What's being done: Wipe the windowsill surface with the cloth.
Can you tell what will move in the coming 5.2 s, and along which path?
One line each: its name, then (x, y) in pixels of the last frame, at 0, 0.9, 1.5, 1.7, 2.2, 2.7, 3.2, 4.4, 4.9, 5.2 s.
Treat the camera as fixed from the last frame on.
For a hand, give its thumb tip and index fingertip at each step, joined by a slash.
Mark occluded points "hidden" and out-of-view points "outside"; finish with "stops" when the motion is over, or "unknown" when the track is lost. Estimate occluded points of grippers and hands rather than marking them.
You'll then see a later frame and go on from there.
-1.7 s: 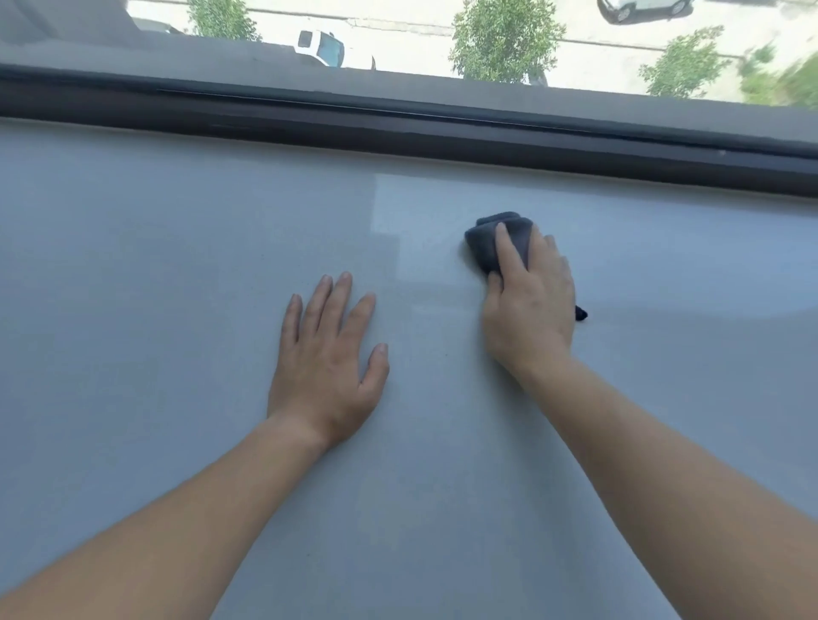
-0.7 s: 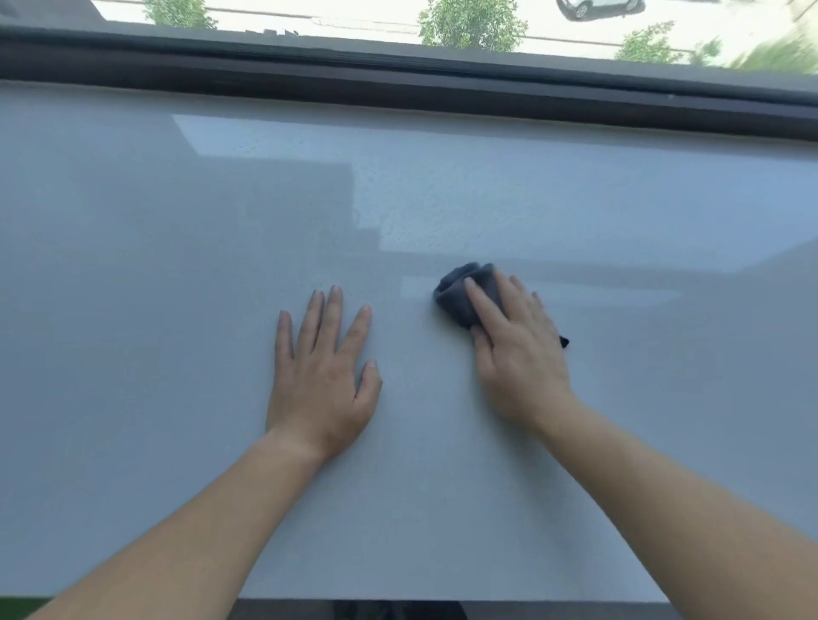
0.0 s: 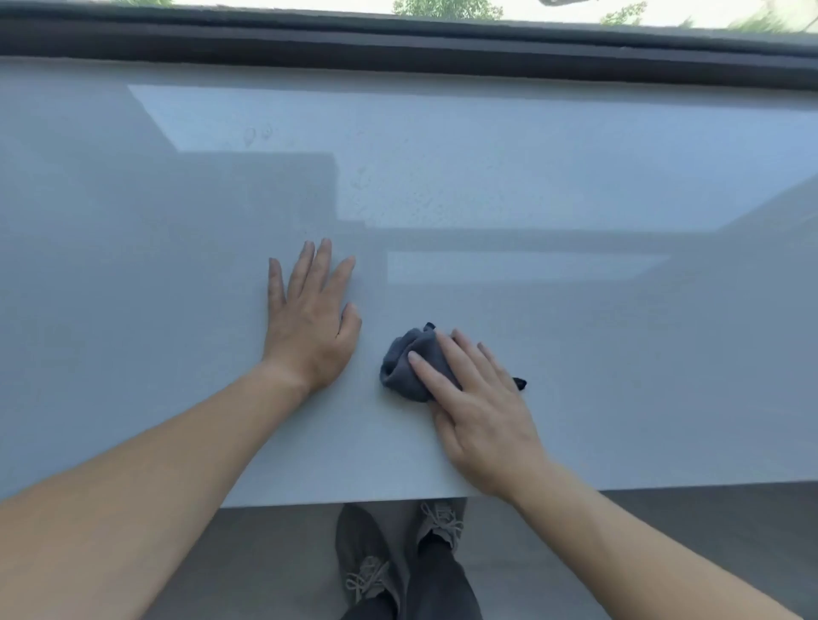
dark gray cloth: (421, 364) (548, 360) (504, 304) (556, 240) (479, 198) (485, 121) (536, 89) (556, 154) (570, 178) (563, 225)
left hand: (349, 305)/(345, 257) (414, 333)/(402, 290) (430, 330)/(407, 288) (430, 329)/(406, 290) (424, 213)/(407, 190) (434, 177)/(415, 142) (437, 179)/(416, 147) (510, 208)/(484, 182) (503, 204)/(488, 171) (506, 205)/(492, 182)
right hand: (443, 399)/(421, 352) (555, 395)/(557, 350) (522, 332)/(503, 292) (554, 269)/(557, 225) (492, 225)/(479, 186) (499, 140)/(488, 112) (535, 103)/(541, 80) (569, 180)/(559, 144) (587, 202)/(572, 167) (579, 254)/(560, 218)

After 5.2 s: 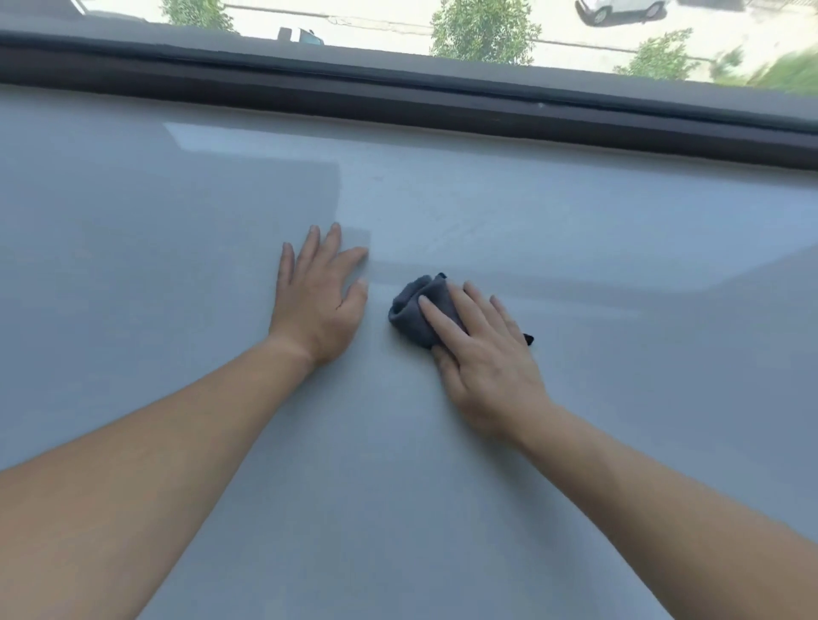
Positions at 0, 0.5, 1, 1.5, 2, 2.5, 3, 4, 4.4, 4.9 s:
dark gray cloth: (427, 311) (458, 323) (468, 396) (400, 506) (411, 601) (519, 488) (589, 338) (487, 229) (461, 173) (568, 164)
left hand: (358, 284)/(361, 250) (333, 414)/(332, 359) (327, 422)/(334, 386) (318, 487)/(333, 433) (375, 484)/(369, 432) (421, 444)/(404, 380) (425, 444)/(405, 386) (434, 267)/(417, 223) (442, 235)/(422, 198) (443, 239)/(423, 203)
right hand: (439, 348)/(426, 302) (469, 359)/(462, 312) (467, 437)/(476, 384) (410, 561)/(411, 494) outside/(405, 594) (538, 537)/(527, 474) (582, 371)/(595, 322) (500, 256)/(490, 218) (471, 195)/(464, 164) (577, 188)/(579, 158)

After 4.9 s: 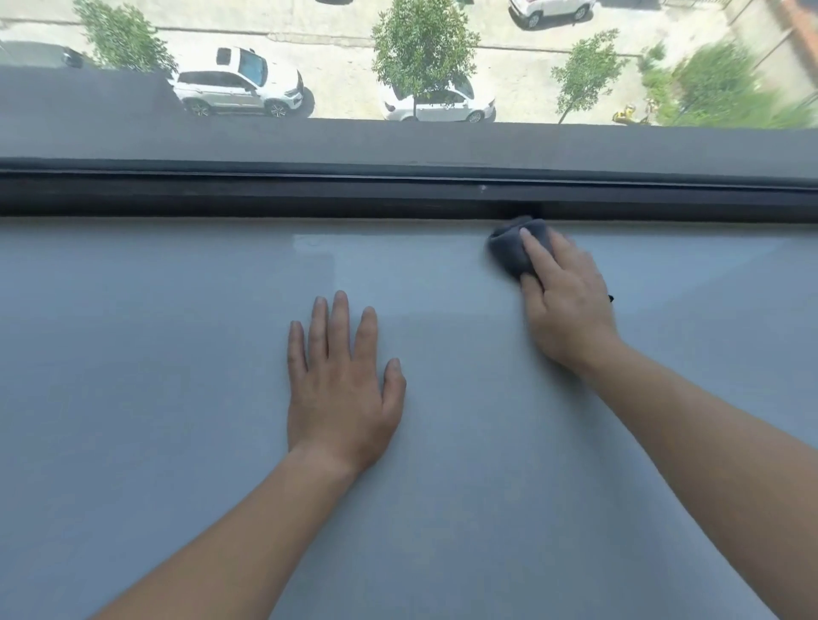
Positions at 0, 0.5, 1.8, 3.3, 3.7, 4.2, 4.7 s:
dark gray cloth: (520, 247) (568, 266) (555, 517) outside (640, 570) (627, 455) (646, 342)
left hand: (389, 361)/(363, 312) (486, 463)/(463, 406) (494, 483)/(465, 412) (581, 614)/(544, 528) (569, 576)/(527, 495) (568, 573)/(522, 497) (557, 486)/(523, 439)
right hand: (532, 276)/(531, 237) (564, 297)/(571, 255) (584, 563)/(558, 504) outside outside/(633, 557) (653, 493)/(628, 436) (654, 377)/(648, 326)

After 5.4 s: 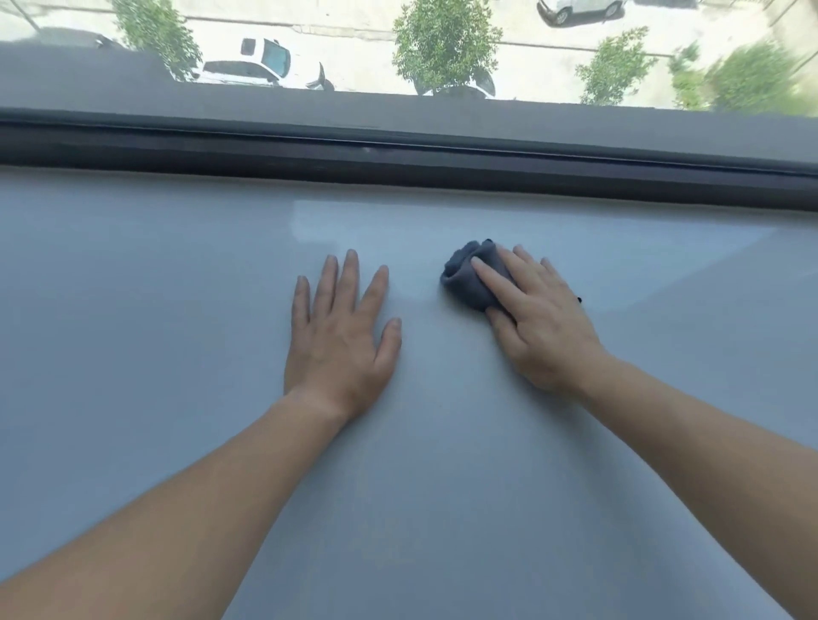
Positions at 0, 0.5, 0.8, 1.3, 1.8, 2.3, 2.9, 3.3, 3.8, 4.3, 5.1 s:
dark gray cloth: (477, 274) (498, 210) (501, 224) (548, 233) (521, 317) (533, 385) (587, 403) (569, 479) outside outside (594, 575)
left hand: (392, 317)/(377, 262) (395, 321)/(380, 269) (396, 319)/(381, 268) (390, 312)/(376, 263) (465, 392)/(445, 336) (471, 395)/(448, 338) (466, 401)/(454, 364) (461, 550)/(452, 490) (474, 580)/(451, 492) (495, 585)/(477, 513) (522, 548)/(500, 471)
right hand: (497, 302)/(480, 260) (503, 236)/(504, 197) (514, 251)/(513, 212) (540, 261)/(554, 229) (533, 354)/(529, 303) (562, 424)/(542, 372) (593, 447)/(596, 392) (585, 528)/(582, 466) outside outside outside/(598, 555)

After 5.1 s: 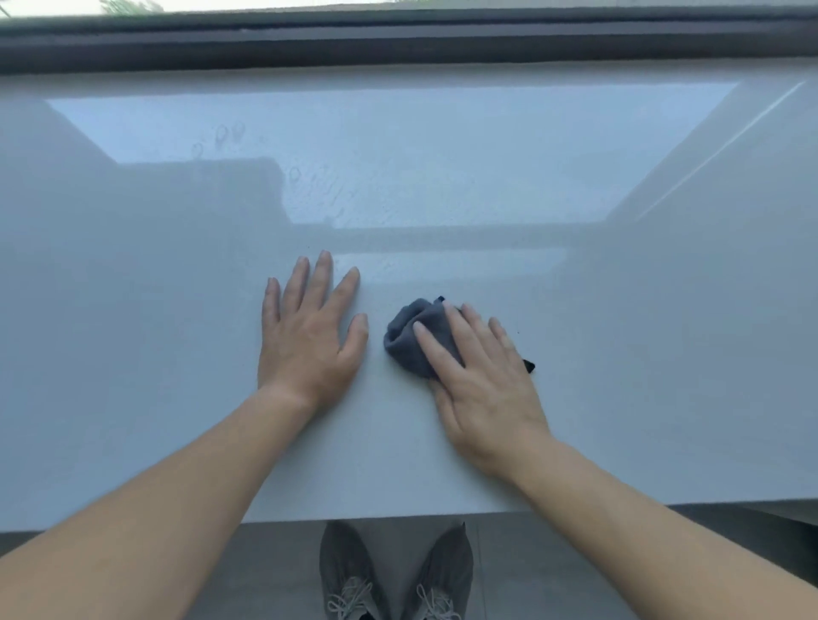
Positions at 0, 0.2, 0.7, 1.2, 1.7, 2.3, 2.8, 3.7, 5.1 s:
dark gray cloth: (423, 337) (481, 247) (492, 179) (425, 167) (398, 111) (532, 72) (523, 95) (506, 187) (550, 297)
left hand: (358, 314)/(349, 268) (357, 315)/(350, 268) (359, 267)/(351, 248) (359, 148)/(354, 117) (365, 147)/(355, 115) (365, 144)/(356, 114) (431, 200)/(411, 169) (433, 211)/(408, 169) (450, 334)/(439, 297)
right hand: (439, 374)/(426, 323) (491, 281)/(487, 233) (489, 210)/(497, 166) (440, 195)/(433, 153) (414, 136)/(401, 102) (531, 93)/(543, 61) (522, 123)/(529, 83) (524, 219)/(511, 173) (566, 337)/(555, 287)

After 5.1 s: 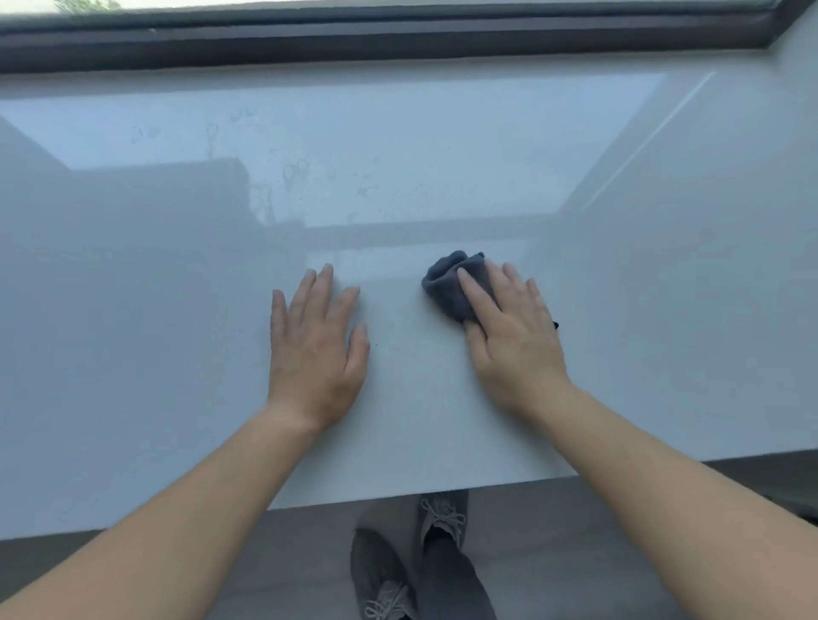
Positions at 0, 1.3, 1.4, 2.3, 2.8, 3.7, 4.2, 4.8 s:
dark gray cloth: (460, 285) (532, 299) (476, 335) (470, 182) (506, 96) (528, 73) (489, 129) (539, 150)
left hand: (357, 325)/(352, 291) (392, 285)/(388, 258) (399, 268)/(394, 242) (416, 209)/(395, 175) (416, 207)/(395, 182) (420, 150)/(405, 119) (424, 155)/(404, 131) (449, 243)/(428, 207)
right hand: (475, 323)/(465, 276) (532, 336)/(540, 286) (495, 372)/(482, 321) (490, 208)/(470, 170) (516, 120)/(512, 85) (528, 100)/(535, 66) (510, 155)/(494, 120) (545, 182)/(545, 142)

